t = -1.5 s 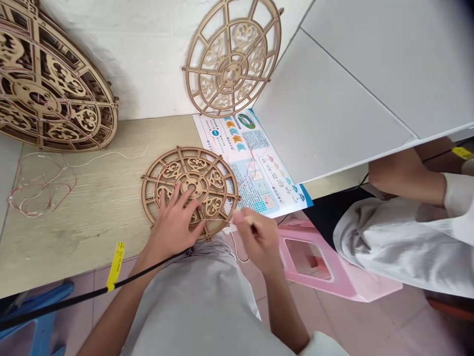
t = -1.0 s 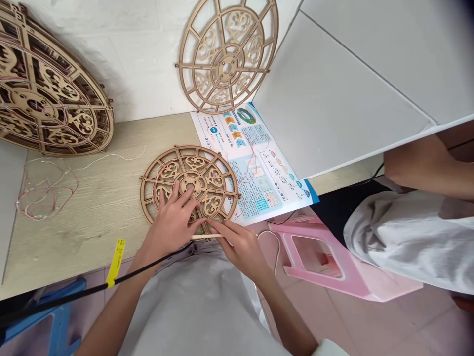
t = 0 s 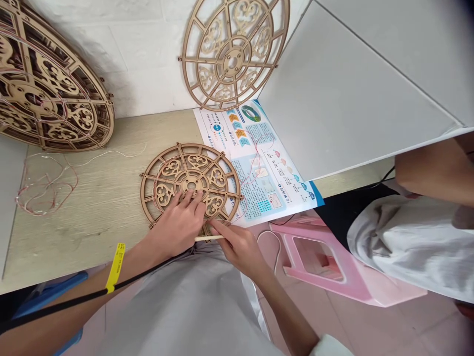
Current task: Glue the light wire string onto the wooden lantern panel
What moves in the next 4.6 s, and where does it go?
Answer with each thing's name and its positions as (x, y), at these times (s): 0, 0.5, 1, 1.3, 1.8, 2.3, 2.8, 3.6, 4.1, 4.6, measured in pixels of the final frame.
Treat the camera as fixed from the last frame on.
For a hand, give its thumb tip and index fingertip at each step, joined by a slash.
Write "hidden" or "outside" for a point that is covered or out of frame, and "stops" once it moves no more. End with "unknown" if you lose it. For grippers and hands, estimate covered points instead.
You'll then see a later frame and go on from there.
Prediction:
thin wooden stick: (210, 238) (258, 235) (223, 209) (277, 230) (261, 222) (236, 195) (260, 212) (278, 224) (260, 254) (244, 231)
right hand: (215, 232)/(206, 221) (242, 226)/(229, 217) (217, 214)/(227, 225) (249, 212)/(242, 236) (238, 206)/(231, 232) (216, 186)/(220, 215) (239, 194)/(234, 224) (255, 200)/(243, 229) (239, 224)/(229, 244) (220, 206)/(217, 233)

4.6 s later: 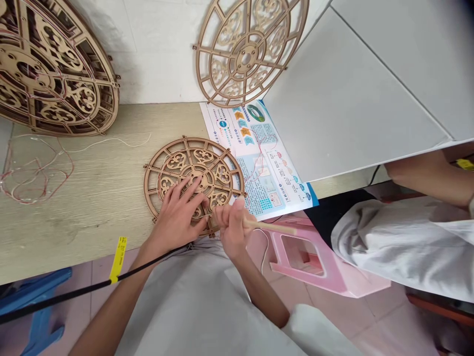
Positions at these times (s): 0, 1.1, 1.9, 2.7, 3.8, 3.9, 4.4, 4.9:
round wooden lantern panel: (194, 185) (196, 184) (195, 184) (196, 185) (181, 181) (181, 181) (181, 181) (186, 182)
thin wooden stick: (261, 225) (253, 204) (223, 205) (255, 207) (227, 207) (224, 211) (223, 213) (274, 161)
left hand: (204, 215)/(204, 210) (209, 213)/(204, 209) (208, 212)/(204, 209) (197, 224)/(189, 197) (163, 210)/(164, 186) (170, 208)/(170, 193) (200, 223)/(192, 192) (172, 222)/(166, 186)
right hand: (239, 200)/(229, 227) (241, 205)/(243, 215) (228, 215)/(232, 221) (251, 209)/(247, 203) (230, 213)/(224, 203) (228, 215)/(222, 210) (228, 219)/(225, 219) (264, 172)/(262, 165)

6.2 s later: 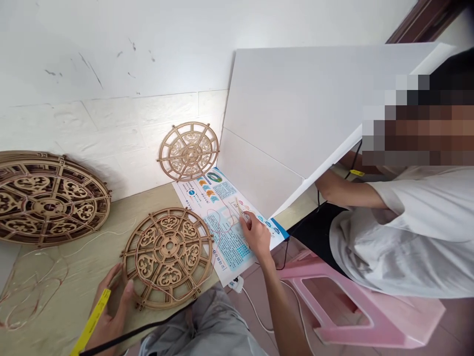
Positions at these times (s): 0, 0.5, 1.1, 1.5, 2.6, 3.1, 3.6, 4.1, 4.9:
thin wooden stick: (242, 213) (241, 210) (241, 212) (240, 225) stops
right hand: (241, 218)/(243, 214) (242, 215)/(242, 212) (243, 217)/(244, 214) (192, 289)/(193, 282) (162, 295)/(158, 290) (162, 292)/(160, 288) stops

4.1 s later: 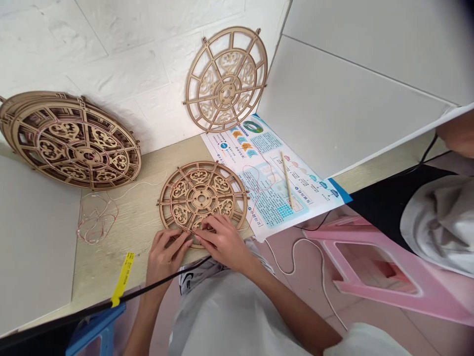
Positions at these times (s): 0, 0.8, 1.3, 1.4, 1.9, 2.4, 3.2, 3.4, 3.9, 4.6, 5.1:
left hand: (187, 242)/(190, 231) (187, 244)/(191, 233) (186, 244)/(189, 232) (187, 244)/(189, 233) (187, 244)/(190, 233) (182, 229)/(168, 210) (186, 229)/(176, 209) (185, 230)/(177, 211) (184, 229)/(180, 209) (184, 230)/(180, 209) (183, 228)/(175, 209)

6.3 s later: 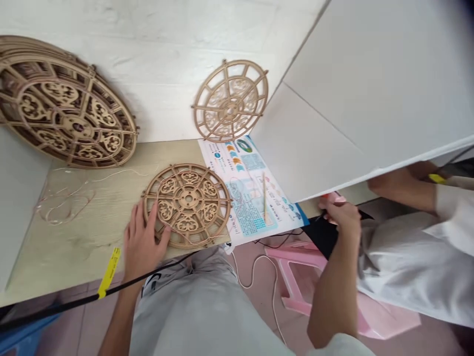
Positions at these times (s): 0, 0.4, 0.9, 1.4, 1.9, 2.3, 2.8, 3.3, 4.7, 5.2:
pink hot glue gun: (335, 199) (340, 210) (307, 247) (239, 229) (211, 238) (203, 245) (199, 250) (202, 250) (195, 242) (214, 241)
left hand: (166, 224)/(155, 200) (163, 232)/(150, 207) (165, 240)/(170, 228) stops
right hand: (318, 202)/(323, 208) (324, 222)/(329, 225) (292, 263)/(285, 265) (227, 248)/(225, 248) (210, 250)/(207, 238) (205, 254)/(200, 238) (206, 259)/(196, 238) (206, 261)/(198, 241) (201, 254)/(193, 232) (215, 254)/(214, 245)

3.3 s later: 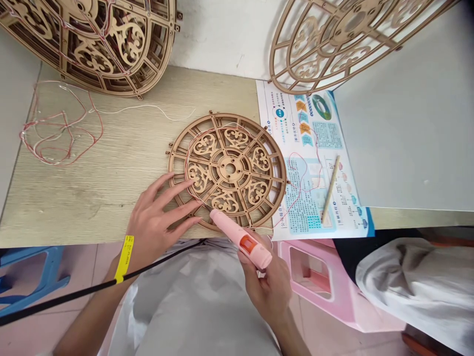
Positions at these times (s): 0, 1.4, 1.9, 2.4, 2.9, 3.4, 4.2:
pink hot glue gun: (242, 240) (242, 234) (264, 235) (264, 235) (350, 222) (295, 210) (295, 210)
left hand: (194, 217)/(200, 202) (194, 217)/(200, 203) (192, 216)/(199, 203) (188, 218)/(200, 204) (192, 213)/(203, 201) (189, 209)/(183, 168) unknown
right hand: (243, 253)/(243, 231) (249, 252)/(242, 220) (268, 256)/(261, 238) (270, 255)/(260, 240) (355, 237)/(331, 229) (310, 224)/(295, 229) (310, 224)/(304, 233)

